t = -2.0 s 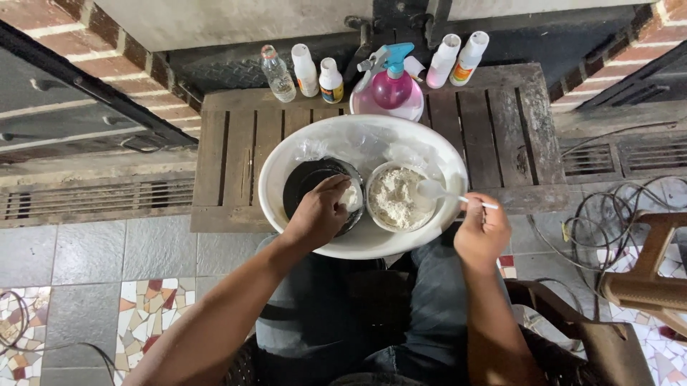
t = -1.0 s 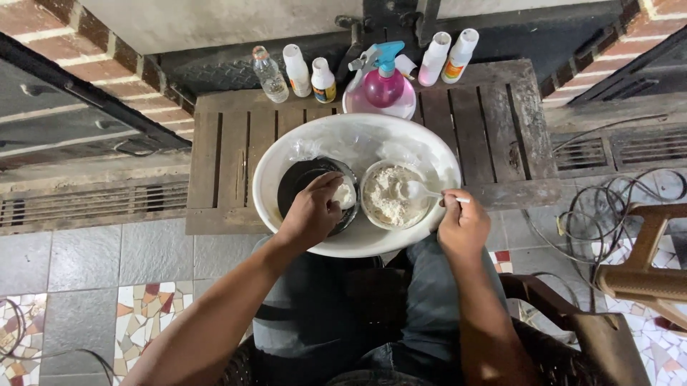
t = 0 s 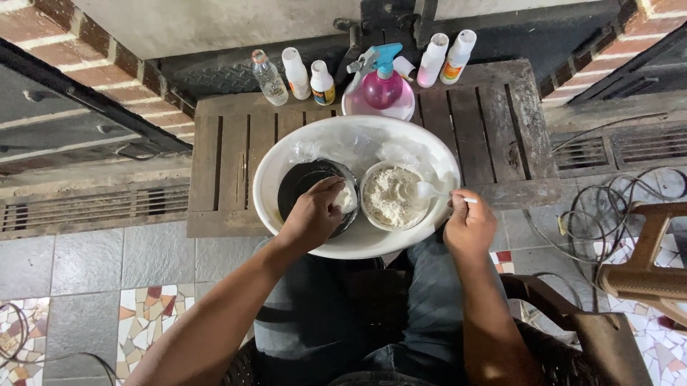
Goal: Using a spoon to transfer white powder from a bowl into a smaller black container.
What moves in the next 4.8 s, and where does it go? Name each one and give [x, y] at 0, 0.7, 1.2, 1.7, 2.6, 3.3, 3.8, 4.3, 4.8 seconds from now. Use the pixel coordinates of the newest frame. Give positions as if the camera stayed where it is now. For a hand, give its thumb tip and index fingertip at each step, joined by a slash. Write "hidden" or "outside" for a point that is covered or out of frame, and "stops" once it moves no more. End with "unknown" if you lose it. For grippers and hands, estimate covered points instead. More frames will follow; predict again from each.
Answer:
white plastic spoon: [442, 194] [393, 200] [429, 194] [409, 196] [411, 185] [411, 197] [420, 200] [423, 193] [415, 195]
right hand: [459, 194]/[453, 195] [418, 200]/[410, 198] [448, 200]/[438, 196] [422, 199]/[417, 198] [422, 190]/[419, 187] [430, 199]/[426, 197] [435, 203]/[429, 202] [439, 201]/[433, 196] [428, 203]/[422, 198]

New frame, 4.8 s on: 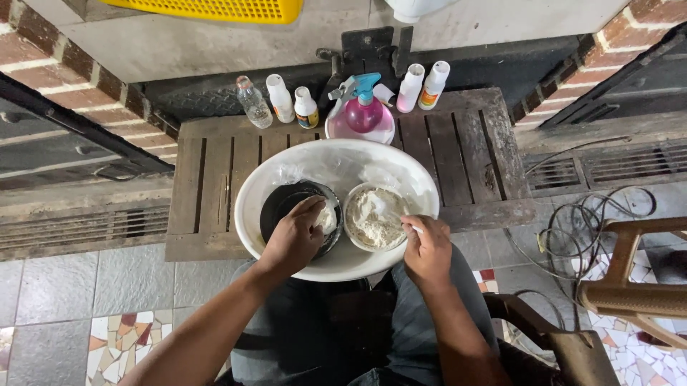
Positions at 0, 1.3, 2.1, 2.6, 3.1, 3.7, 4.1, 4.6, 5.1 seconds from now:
white plastic spoon: [395, 216] [404, 214] [408, 216] [412, 214] [415, 215] [408, 218] [341, 234] [393, 217] [410, 214]
right hand: [408, 223]/[402, 219] [418, 222]/[410, 214] [418, 222]/[414, 219] [421, 219]/[418, 216] [430, 219]/[424, 217] [432, 222]/[422, 220] [347, 244]/[339, 240] [408, 221]/[404, 219] [425, 218]/[420, 217]

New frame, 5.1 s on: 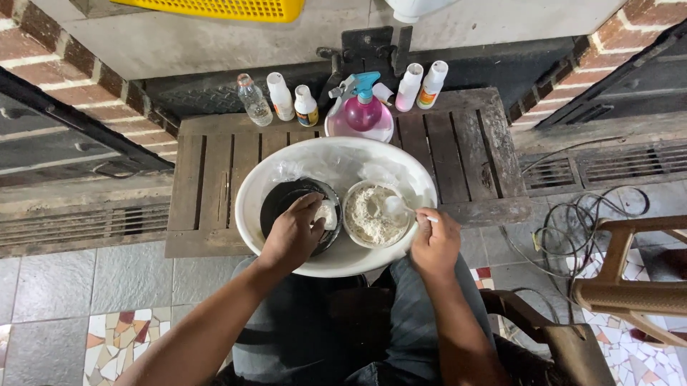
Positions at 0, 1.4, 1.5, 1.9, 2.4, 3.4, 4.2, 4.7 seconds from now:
white plastic spoon: [409, 210] [420, 210] [424, 211] [372, 220] [343, 216] [387, 216] [410, 207] [413, 210]
left hand: [321, 221]/[320, 202] [325, 225]/[327, 204] [326, 225]/[327, 205] [326, 228]/[329, 205] [326, 227]/[329, 216] [323, 222]/[326, 205] stops
right hand: [423, 214]/[418, 213] [439, 210]/[433, 211] [445, 213]/[435, 212] [393, 219]/[385, 218] [351, 235]/[345, 235] [401, 217]/[398, 216] [426, 211]/[418, 211] [426, 213]/[419, 211]

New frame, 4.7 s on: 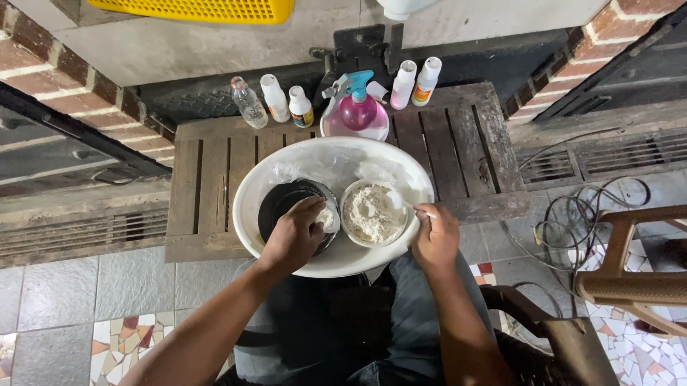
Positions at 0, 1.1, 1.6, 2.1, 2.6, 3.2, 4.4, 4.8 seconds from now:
white plastic spoon: [410, 208] [415, 205] [373, 219] [390, 211] [392, 211] [388, 212] [414, 204] [411, 206]
right hand: [423, 210]/[416, 208] [434, 206]/[427, 205] [397, 218]/[386, 219] [407, 216]/[401, 213] [405, 213]/[401, 212] [403, 213]/[400, 212] [426, 208]/[421, 205] [425, 208]/[419, 207]

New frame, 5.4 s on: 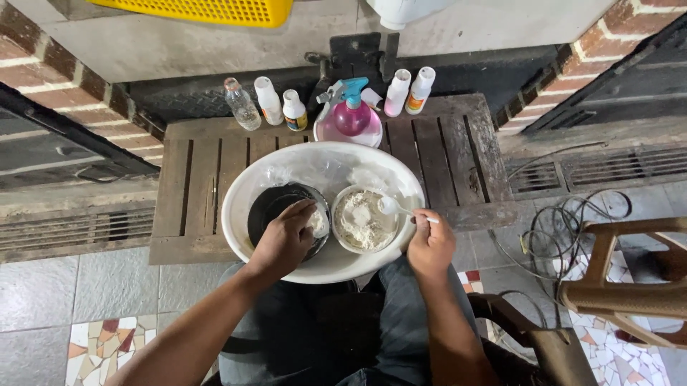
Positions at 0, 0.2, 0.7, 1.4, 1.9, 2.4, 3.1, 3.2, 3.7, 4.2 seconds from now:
white plastic spoon: [406, 211] [412, 213] [346, 228] [379, 221] [365, 225] [398, 211] [383, 204] [385, 206] [381, 204] [391, 214]
right hand: [423, 213]/[416, 212] [432, 216]/[424, 214] [361, 233]/[355, 229] [397, 228]/[388, 225] [377, 227]/[371, 227] [412, 217]/[405, 214] [394, 218]/[386, 212] [397, 217]/[390, 212] [393, 217]/[384, 212] [405, 221]/[395, 215]

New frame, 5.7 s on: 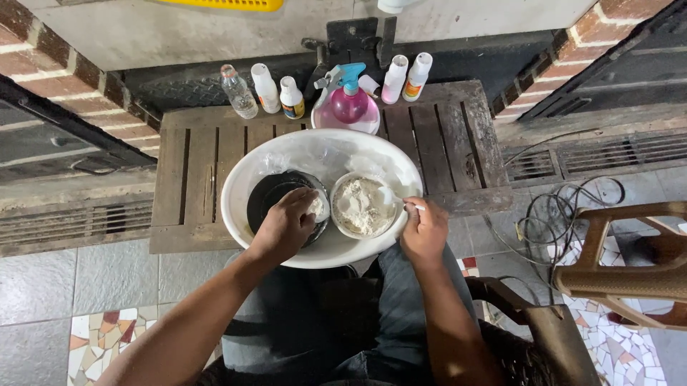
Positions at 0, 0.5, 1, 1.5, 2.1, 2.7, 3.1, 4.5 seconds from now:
white plastic spoon: [399, 200] [402, 199] [389, 204] [336, 220] [381, 203] [377, 203] [379, 204] [384, 202]
right hand: [411, 203]/[406, 202] [421, 202]/[413, 200] [415, 205]/[403, 207] [350, 227]/[337, 223] [394, 207]/[392, 204] [391, 207]/[387, 205] [390, 207]/[387, 206] [403, 208]/[395, 205]

